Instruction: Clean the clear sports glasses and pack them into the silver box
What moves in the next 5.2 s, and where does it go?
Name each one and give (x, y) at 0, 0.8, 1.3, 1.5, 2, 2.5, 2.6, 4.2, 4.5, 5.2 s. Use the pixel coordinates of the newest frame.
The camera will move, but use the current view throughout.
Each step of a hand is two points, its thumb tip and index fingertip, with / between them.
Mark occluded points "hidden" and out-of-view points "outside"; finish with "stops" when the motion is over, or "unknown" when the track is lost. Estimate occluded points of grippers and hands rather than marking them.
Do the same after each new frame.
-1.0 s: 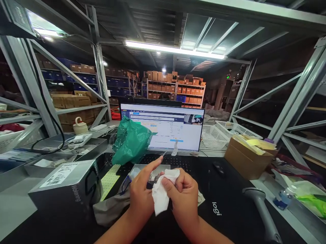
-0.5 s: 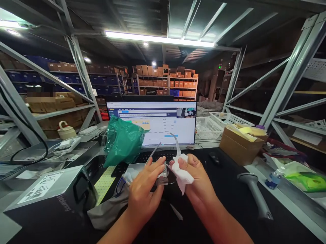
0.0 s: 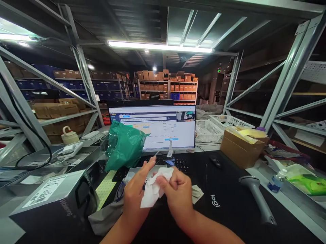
clear sports glasses: (161, 172) (161, 173) (165, 180) (160, 177) (166, 179) (173, 182) (181, 185) (189, 190) (181, 183) (216, 239)
white cleaning tissue: (155, 186) (154, 195) (178, 178) (169, 180) (178, 178) (218, 168) (243, 194) outside hidden hidden
small spray bottle with blue label: (277, 182) (277, 182) (277, 182) (277, 182) (277, 182) (277, 182) (277, 182) (277, 182) (277, 182) (295, 186)
left hand: (157, 179)/(155, 162) (156, 183)/(156, 165) (155, 180)/(163, 167) (152, 177)/(158, 163) (155, 182)/(163, 167) (164, 181)/(170, 167) (170, 186)/(175, 171) (178, 192)/(178, 173) (182, 185)/(182, 176) (204, 230)/outside
right hand: (159, 177)/(176, 190) (157, 185)/(174, 202) (177, 167)/(193, 172) (170, 170)/(186, 183) (175, 169)/(191, 176) (216, 160)/(234, 167) (239, 182)/(264, 193) (281, 232)/(277, 224) (290, 192)/(297, 187) (295, 183)/(306, 179)

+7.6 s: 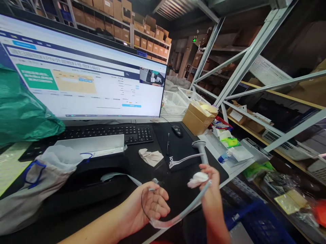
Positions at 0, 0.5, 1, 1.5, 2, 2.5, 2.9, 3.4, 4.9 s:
clear sports glasses: (168, 190) (168, 191) (166, 203) (163, 185) (164, 189) (166, 189) (162, 191) (168, 204) (164, 187)
white cleaning tissue: (198, 180) (161, 175) (154, 186) (144, 194) (143, 196) (158, 182) (146, 195) (168, 199) (174, 214)
left hand: (159, 187)/(168, 198) (164, 195)/(167, 206) (162, 200)/(165, 206) (158, 214)/(161, 217) (157, 215)/(159, 220) (161, 222)/(164, 228) (157, 218)/(162, 221) (167, 206)/(169, 199) (159, 187)/(158, 184)
right hand: (203, 176)/(207, 170) (167, 177)/(160, 171) (160, 191)/(153, 193) (150, 195)/(141, 204) (153, 196)/(138, 204) (162, 199)/(153, 190) (154, 199)/(142, 204) (170, 198)/(164, 199) (180, 211)/(181, 214)

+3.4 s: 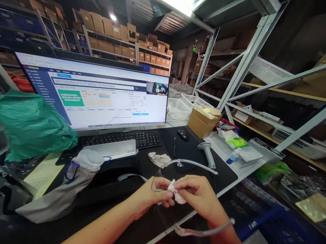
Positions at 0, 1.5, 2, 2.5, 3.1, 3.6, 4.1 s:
clear sports glasses: (176, 197) (172, 181) (159, 171) (159, 170) (162, 166) (159, 169) (158, 176)
white cleaning tissue: (176, 191) (181, 203) (177, 167) (163, 161) (176, 159) (180, 169) (170, 169)
left hand: (175, 196)/(177, 193) (168, 180)/(167, 180) (141, 167)/(150, 159) (149, 171)/(158, 162) (147, 168)/(155, 161) (145, 168)/(154, 160) (150, 170)/(158, 165)
right hand: (177, 191)/(172, 190) (186, 200)/(188, 204) (182, 178)/(175, 175) (167, 172)/(153, 169) (180, 156)/(176, 156) (188, 177)/(186, 166) (175, 179)/(163, 177)

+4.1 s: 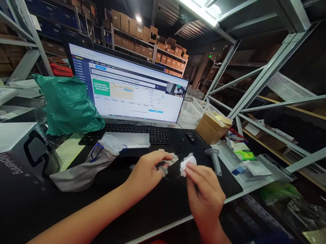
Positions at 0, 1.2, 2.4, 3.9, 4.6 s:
clear sports glasses: (173, 169) (177, 174) (177, 173) (171, 153) (186, 157)
white cleaning tissue: (187, 164) (185, 174) (190, 180) (187, 174) (178, 181)
left hand: (166, 163)/(174, 159) (169, 167)/(175, 165) (168, 167)/(175, 165) (157, 163)/(165, 142) (168, 170)/(179, 164)
right hand: (190, 174)/(182, 169) (189, 170)/(186, 162) (193, 172)/(192, 171) (184, 175)/(198, 177) (179, 188)/(194, 193)

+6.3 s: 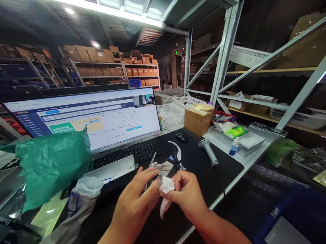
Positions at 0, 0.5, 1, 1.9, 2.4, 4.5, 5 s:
clear sports glasses: (168, 168) (168, 167) (170, 170) (164, 169) (162, 171) (164, 179) (147, 170)
white cleaning tissue: (166, 190) (179, 171) (183, 176) (171, 162) (164, 161) (179, 171) (189, 178)
left hand: (155, 189)/(160, 184) (154, 187)/(159, 181) (156, 188)/(158, 188) (154, 186)/(159, 181) (160, 191)/(163, 183) (159, 194)/(161, 185) (136, 174)/(138, 166)
right hand: (159, 194)/(178, 191) (178, 163)/(183, 166) (186, 176)/(187, 172) (181, 169)/(174, 167) (170, 174)/(159, 169) (174, 166)/(173, 167) (191, 177)/(196, 173)

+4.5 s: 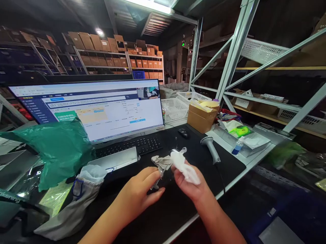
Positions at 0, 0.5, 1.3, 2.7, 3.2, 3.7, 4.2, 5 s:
clear sports glasses: (167, 173) (150, 163) (141, 156) (124, 143) (137, 153) (173, 140) (171, 140) (153, 154)
white cleaning tissue: (183, 166) (193, 174) (169, 186) (216, 136) (218, 145) stops
detached gray glasses temple arm: hidden hidden hidden (139, 183) (139, 183) (149, 186) (139, 189) (95, 223)
left hand: (161, 187)/(163, 178) (140, 166)/(142, 159) (117, 157)/(129, 152) (103, 149)/(109, 148) (121, 154)/(125, 154) (150, 188)/(153, 182) (136, 196)/(141, 186) (95, 210)/(102, 209)
right hand: (178, 161)/(177, 162) (195, 173)/(199, 170) (172, 182)/(168, 188) (218, 137)/(215, 134) (153, 172)/(139, 165) (183, 136)/(181, 134) (183, 138)/(182, 136) (163, 161)/(165, 160)

